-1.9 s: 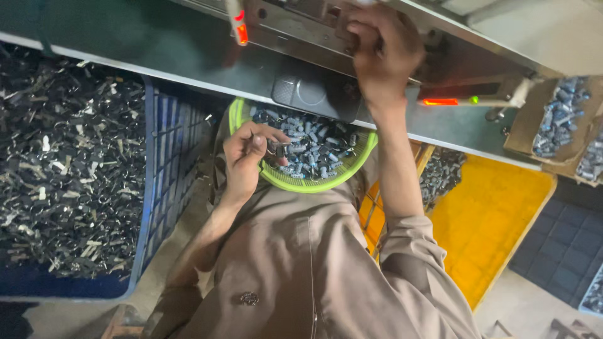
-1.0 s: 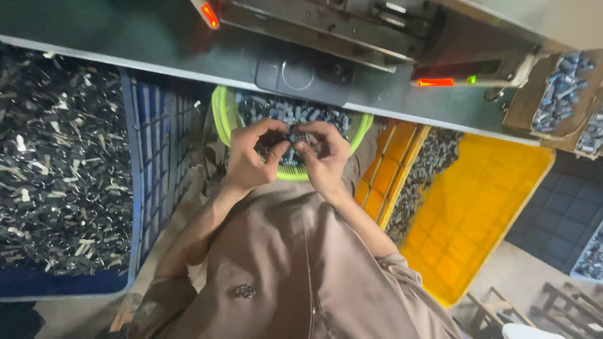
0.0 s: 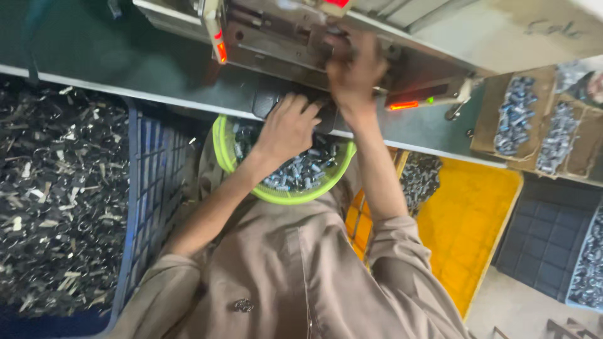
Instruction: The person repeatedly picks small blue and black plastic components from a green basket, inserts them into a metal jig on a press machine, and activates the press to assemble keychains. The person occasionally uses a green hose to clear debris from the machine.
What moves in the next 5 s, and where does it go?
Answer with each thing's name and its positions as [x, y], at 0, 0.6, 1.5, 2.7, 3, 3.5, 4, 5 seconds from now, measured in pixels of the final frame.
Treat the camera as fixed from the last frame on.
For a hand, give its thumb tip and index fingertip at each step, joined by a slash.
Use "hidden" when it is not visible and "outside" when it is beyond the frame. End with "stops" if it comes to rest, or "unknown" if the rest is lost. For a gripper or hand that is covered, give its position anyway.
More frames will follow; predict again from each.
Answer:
blue-grey plastic part: hidden hidden [266, 165] [308, 176] [317, 163] [551, 150] hidden hidden
left hand: [320, 120]/[326, 99] [233, 95]/[234, 91] [248, 162]/[245, 158] [273, 180]/[278, 162] [276, 180]/[276, 165] [264, 169]/[266, 159] [256, 175]/[253, 160] [177, 207]/[197, 190]
right hand: [341, 47]/[340, 19] [338, 56]/[333, 41] [271, 171]/[268, 157] [312, 169]/[308, 170] [311, 170]/[319, 153] [563, 133]/[591, 131] [454, 151]/[455, 153] [303, 162]/[309, 155]

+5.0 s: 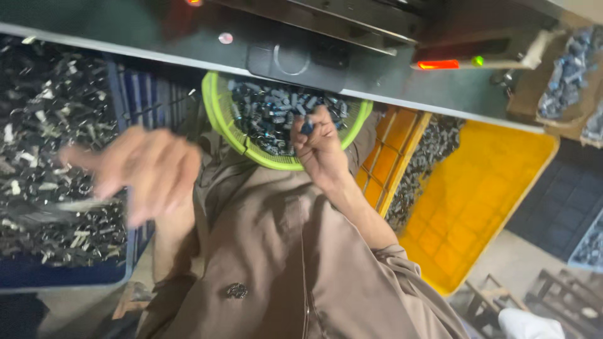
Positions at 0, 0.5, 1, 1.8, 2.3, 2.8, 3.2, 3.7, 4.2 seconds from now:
left hand: [160, 190]/[182, 169] [279, 140]/[278, 134] [320, 121]/[323, 111] [257, 182]/[261, 169] [286, 134]/[288, 124] [322, 127]/[309, 114] [310, 136]/[316, 124] [295, 123]/[289, 118] [292, 130]/[294, 123]

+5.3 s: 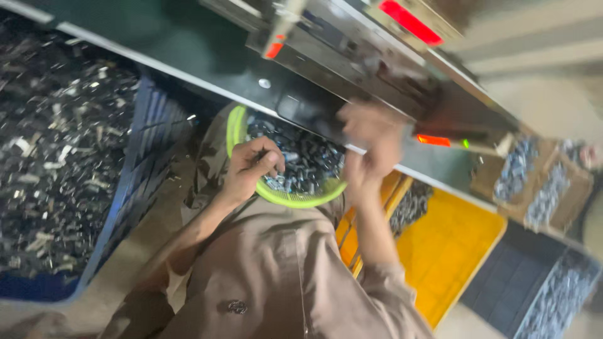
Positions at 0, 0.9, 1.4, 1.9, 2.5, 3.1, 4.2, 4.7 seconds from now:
blue-grey plastic part: hidden [293, 155] [375, 58] hidden hidden hidden hidden hidden
blue-grey plastic part: hidden hidden hidden hidden hidden [304, 166] [371, 58] hidden
left hand: [279, 151]/[281, 159] [269, 170]/[277, 160] [154, 115]/[210, 117] [272, 161]/[271, 155] [274, 166]/[274, 158] [291, 165]/[291, 157] [255, 160]/[264, 171] [268, 163]/[268, 159]
right hand: [354, 123]/[350, 122] [298, 151]/[306, 147] [383, 64]/[390, 59] [362, 137]/[356, 136] [297, 164]/[292, 152] [299, 170]/[319, 162] [374, 63]/[382, 57] [282, 164]/[283, 150]

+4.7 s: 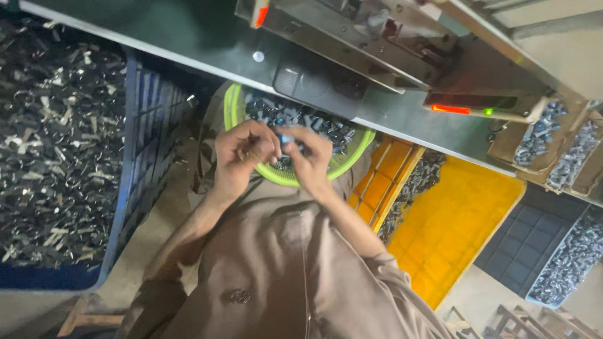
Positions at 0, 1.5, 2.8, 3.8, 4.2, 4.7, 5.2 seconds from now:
blue-grey plastic part: hidden hidden hidden [297, 141] [324, 134] hidden hidden
left hand: [269, 145]/[269, 141] [324, 116]/[327, 112] [283, 143]/[276, 132] [288, 148]/[288, 137] [283, 158]/[293, 148] [268, 140]/[273, 147] [252, 160]/[250, 172]
right hand: [285, 144]/[285, 129] [381, 39]/[377, 38] [374, 95]/[397, 97] [305, 140]/[310, 132] [322, 137]/[338, 133] [380, 51]/[389, 42] [390, 50]/[384, 49]

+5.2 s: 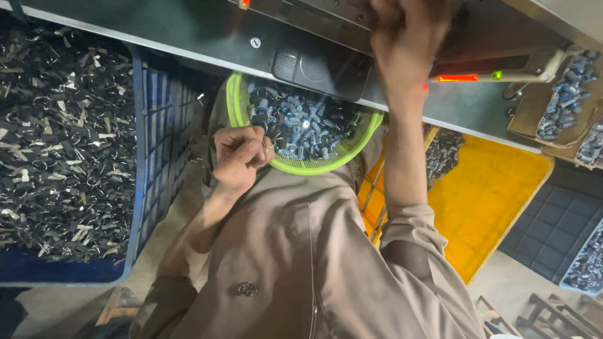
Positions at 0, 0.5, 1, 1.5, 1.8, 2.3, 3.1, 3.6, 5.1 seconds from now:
blue-grey plastic part: hidden [283, 124] [285, 130] [305, 128] [331, 114] [313, 133] [309, 137] [578, 117] hidden
black strap with metal ring: hidden hidden hidden [288, 138] [266, 138] hidden hidden hidden hidden
left hand: [255, 148]/[256, 161] [273, 153]/[270, 133] [277, 132]/[278, 124] [280, 146]/[288, 140] [267, 140]/[266, 138] [297, 153]/[295, 129] [290, 147]/[290, 137] [276, 140]/[274, 125] [294, 147]/[292, 139]
right hand: [389, 22]/[383, 21] [301, 132]/[287, 118] [300, 142]/[293, 125] [303, 133]/[316, 124] [330, 117]/[338, 104] [315, 136]/[324, 124] [309, 136]/[316, 130] [583, 101]/outside [309, 138]/[316, 131]

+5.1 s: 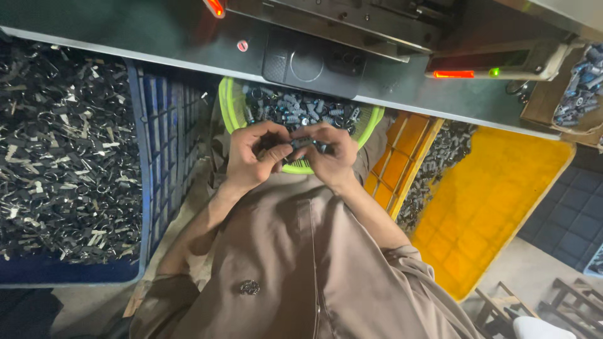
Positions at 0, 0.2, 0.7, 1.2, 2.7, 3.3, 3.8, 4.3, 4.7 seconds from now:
blue-grey plastic part: [304, 143] [330, 117] [358, 61] outside hidden hidden hidden hidden hidden
blue-grey plastic part: hidden hidden hidden hidden [301, 158] [298, 154] [389, 22] hidden hidden
black strap with metal ring: hidden hidden hidden hidden hidden [266, 158] [267, 152] [264, 150] [261, 143]
left hand: [291, 148]/[289, 141] [281, 157]/[286, 143] [275, 153]/[288, 158] [245, 146]/[265, 148] [292, 165]/[290, 156] [289, 171]/[280, 162] [271, 158]/[250, 135] [266, 158]/[245, 134] [272, 151]/[255, 123]
right hand: [306, 138]/[313, 132] [325, 121]/[338, 112] [360, 62]/[375, 55] [368, 21]/[366, 15] [301, 157]/[315, 147] [302, 158]/[304, 146] [384, 27]/[394, 19] [384, 20]/[374, 13] [300, 141]/[279, 138]

